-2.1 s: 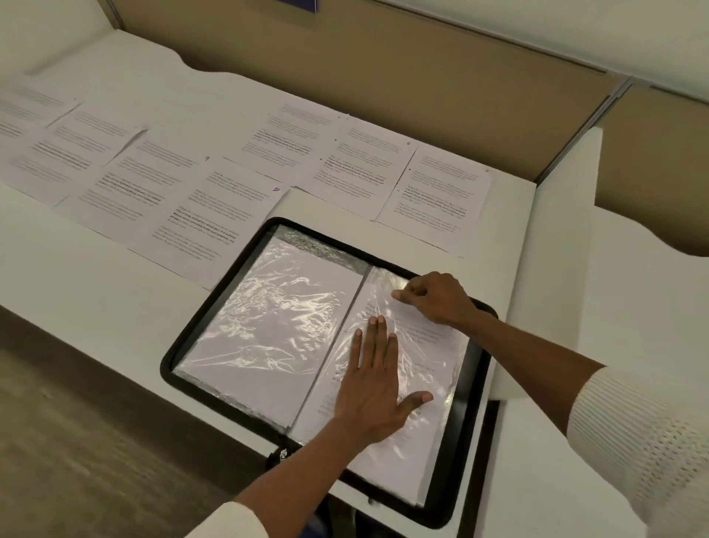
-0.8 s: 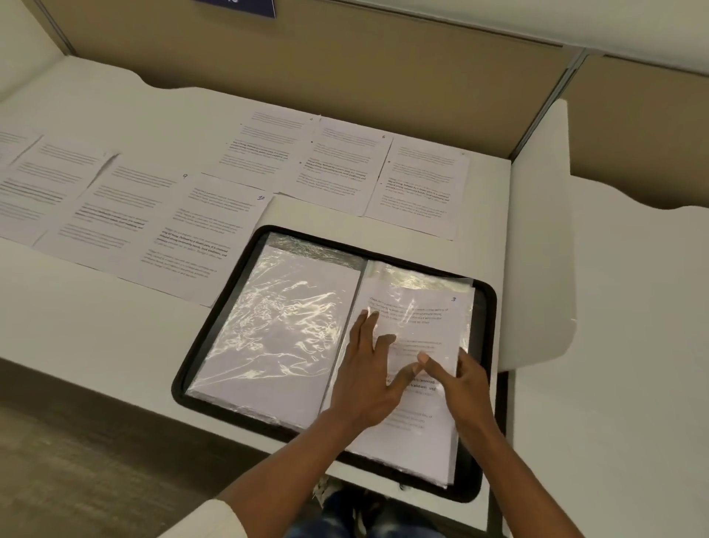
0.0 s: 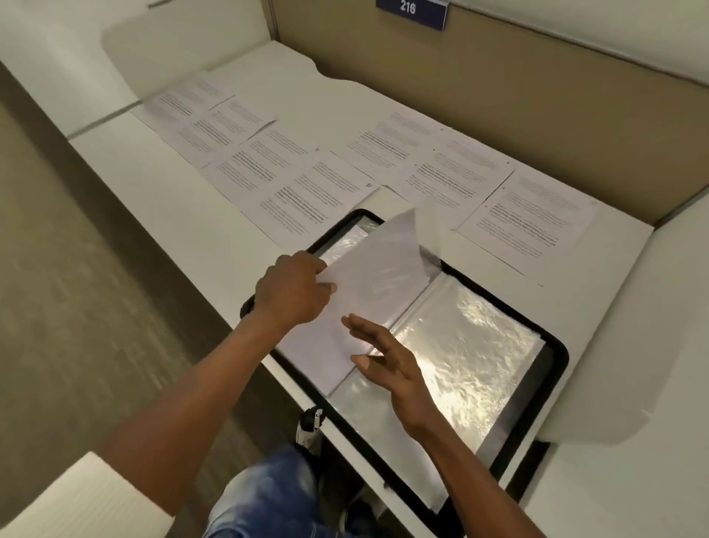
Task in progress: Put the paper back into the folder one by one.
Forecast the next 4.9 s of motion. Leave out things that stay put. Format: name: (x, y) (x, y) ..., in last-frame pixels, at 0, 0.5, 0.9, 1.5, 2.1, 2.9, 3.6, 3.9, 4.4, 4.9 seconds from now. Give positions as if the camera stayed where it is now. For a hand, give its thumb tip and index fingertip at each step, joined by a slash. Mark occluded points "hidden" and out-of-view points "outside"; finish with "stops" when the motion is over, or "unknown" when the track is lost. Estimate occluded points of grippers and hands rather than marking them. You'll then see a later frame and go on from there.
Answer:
printed paper sheet numbered 3: (360, 300) (343, 313) (355, 319) stops
clear plastic sleeve: (366, 294) (346, 304) (358, 312) stops
printed paper sheet numbered 4: (390, 144) (390, 144) (390, 144) (390, 144) (390, 144) (387, 144) (376, 125) (369, 147) (364, 207) (387, 288)
left hand: (333, 280)/(321, 268) (301, 281)/(291, 281) (293, 296)/(314, 259) (317, 287)/(325, 268) (318, 187)/(306, 187) (370, 132)/(351, 125) (354, 104)/(361, 106) (338, 122)/(348, 126) (342, 175)/(351, 170) (368, 257)/(378, 248)
right hand: (354, 354)/(353, 319) (318, 354)/(339, 327) (308, 343)/(333, 322) (315, 323)/(334, 316) (328, 204)/(347, 196) (355, 164)/(371, 160) (390, 130)/(398, 153) (373, 153)/(385, 160) (366, 213)/(383, 213) (445, 291)/(464, 287)

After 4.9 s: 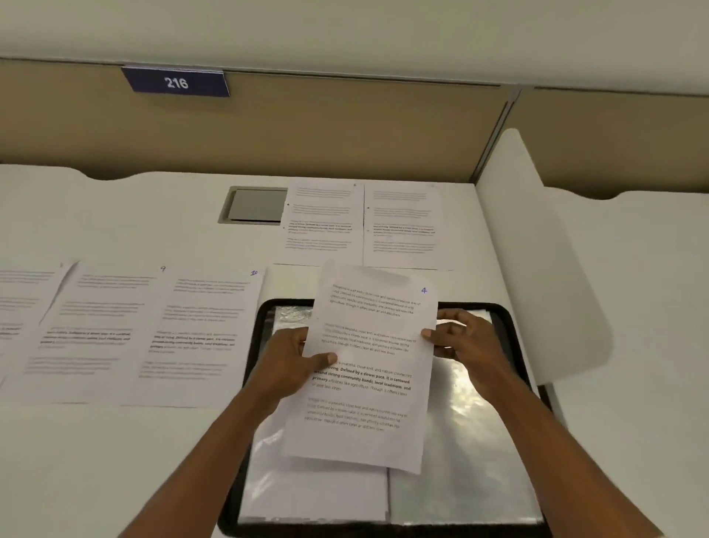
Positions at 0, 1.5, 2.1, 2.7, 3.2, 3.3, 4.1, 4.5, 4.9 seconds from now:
printed paper sheet numbered 4: (363, 366) (450, 315) (439, 263) (441, 246) (438, 239) (441, 235) (458, 225) (445, 240) (443, 230)
clear plastic sleeve: (465, 433) (465, 433) (465, 433) (465, 433) (448, 404) stops
left hand: (337, 357)/(336, 340) (398, 370)/(385, 368) (509, 348)/(467, 349) (494, 342)/(488, 347) (480, 335)/(477, 338) (480, 336)/(479, 340) (476, 344)/(480, 342) stops
right hand: (423, 336)/(430, 320) (456, 267)/(462, 258) (451, 220)/(457, 209) (453, 208)/(455, 199) (449, 197)/(448, 198) (451, 194)/(452, 193) (455, 179)/(452, 176) (437, 195)/(430, 189) (430, 183)/(427, 177)

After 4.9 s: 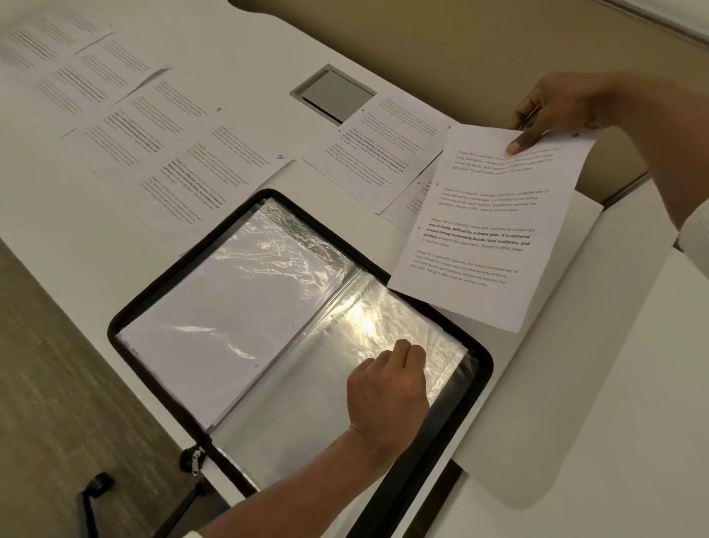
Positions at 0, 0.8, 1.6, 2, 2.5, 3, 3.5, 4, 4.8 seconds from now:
printed paper sheet numbered 4: (490, 226) (448, 239) (448, 241) (443, 243) (437, 243) (438, 247) (437, 253) (440, 266) (432, 268)
clear plastic sleeve: (330, 386) (329, 385) (330, 391) (330, 394) (327, 394) (327, 398) stops
left hand: (417, 367)/(415, 368) (419, 364)/(414, 359) (430, 351)/(415, 352) (429, 354)/(414, 354) (425, 362)/(408, 358) (422, 364)/(408, 358) (428, 367)/(410, 360) (435, 371)/(411, 349) (427, 352)/(410, 344)
right hand: (507, 155)/(512, 147) (473, 178)/(472, 165) (486, 183)/(485, 173) (480, 191)/(482, 178) (476, 192)/(479, 181) (477, 196)/(485, 184) (477, 206)/(487, 196) (479, 221)/(482, 209) (482, 221)/(484, 213)

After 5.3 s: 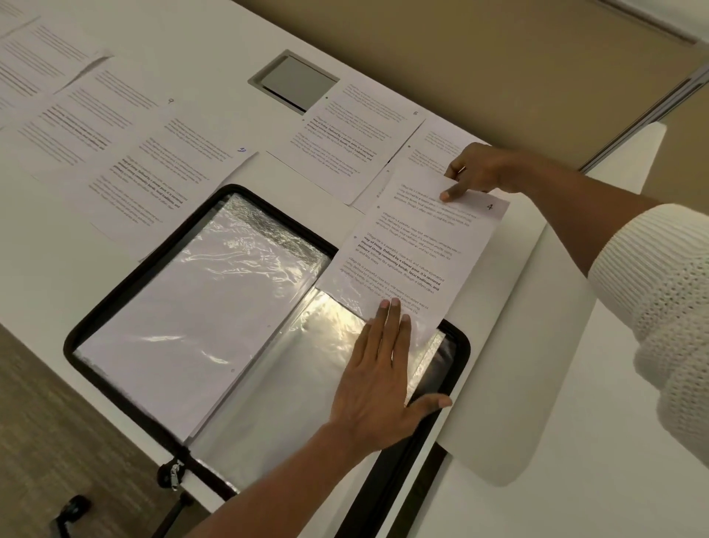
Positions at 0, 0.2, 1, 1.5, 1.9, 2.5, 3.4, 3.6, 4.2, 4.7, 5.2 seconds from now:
printed paper sheet numbered 4: (408, 251) (401, 260) (399, 262) (397, 260) (392, 279) (390, 301) (354, 372) (351, 379) (346, 396) (344, 398) (330, 392)
left hand: (447, 392)/(402, 313) (445, 405)/(408, 322) (438, 341)/(425, 321) (441, 323)/(438, 313) (394, 323)/(375, 303) (401, 382)/(368, 313) (374, 377)/(357, 315) (327, 376)/(311, 320) (311, 400)/(304, 334) stops
right hand: (441, 204)/(446, 196) (434, 207)/(436, 197) (424, 205)/(429, 195) (420, 206)/(421, 194) (417, 217)/(419, 207) (425, 228)/(421, 223) (382, 294)/(384, 281) (376, 296)/(375, 292) (355, 310)/(376, 311) (382, 349)/(444, 317) (320, 409)/(353, 380)

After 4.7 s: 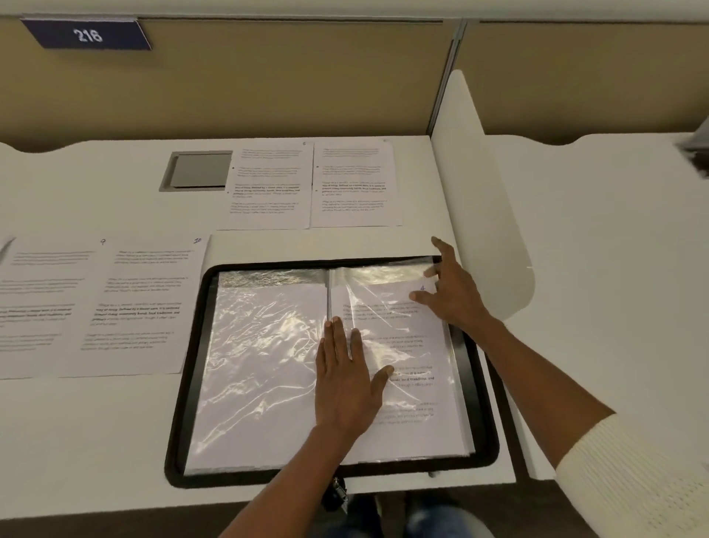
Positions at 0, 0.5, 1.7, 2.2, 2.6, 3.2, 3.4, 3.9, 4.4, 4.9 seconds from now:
printed paper sheet numbered 4: (399, 366) (390, 362) (281, 373) (287, 370) stops
clear plastic sleeve: (399, 361) (394, 359) (278, 365) (287, 361) stops
printed paper sheet numbered 5: (269, 184) (269, 184) (269, 184) (269, 184) (269, 184) (268, 185) (270, 184) (269, 185) (250, 207) (300, 299)
left hand: (388, 361)/(352, 326) (391, 351)/(353, 326) (210, 379)/(191, 373) (216, 378)/(222, 337) (225, 355)/(208, 353) (225, 191)/(208, 200) (235, 177)/(222, 184) (239, 180)/(233, 183) (192, 184)/(222, 185) (244, 283)/(269, 276)
right hand: (408, 297)/(429, 249) (406, 348)/(408, 323) (246, 410)/(260, 370) (246, 414)/(252, 369) (245, 392)/(258, 354) (251, 242)/(274, 211) (247, 236)/(276, 211) (263, 217)/(282, 207) (265, 209)/(268, 221) (323, 288)/(332, 279)

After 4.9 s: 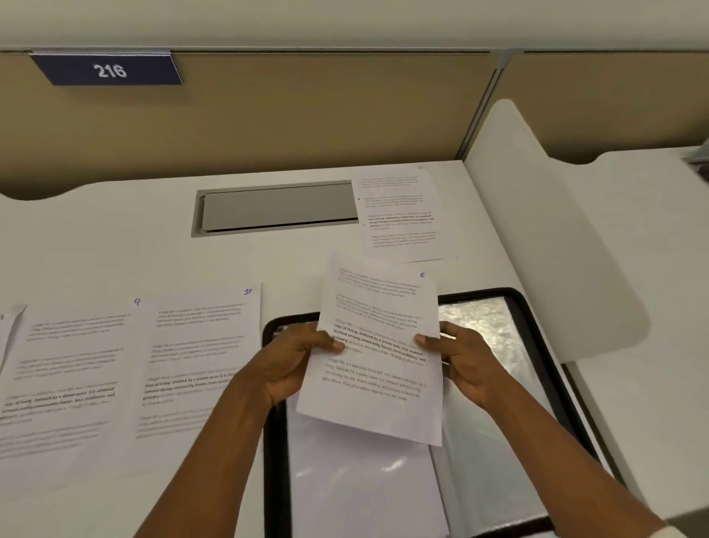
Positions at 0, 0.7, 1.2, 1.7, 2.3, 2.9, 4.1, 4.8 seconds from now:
printed paper sheet numbered 5: (374, 349) (486, 423) (471, 410) (474, 309) (481, 231) (482, 202) (454, 234) (436, 249)
left hand: (346, 351)/(358, 335) (440, 403)/(431, 387) (432, 391)/(425, 377) (412, 375)/(416, 374) (495, 323)/(469, 330) (497, 320)/(493, 320) (515, 317)/(514, 324) (518, 315)/(511, 320)
right hand: (418, 342)/(417, 328) (529, 362)/(521, 345) (486, 341)/(480, 321) (476, 258)/(473, 246) (485, 182)/(503, 175) (481, 156)/(485, 151) (446, 184)/(437, 181) (436, 201)/(422, 194)

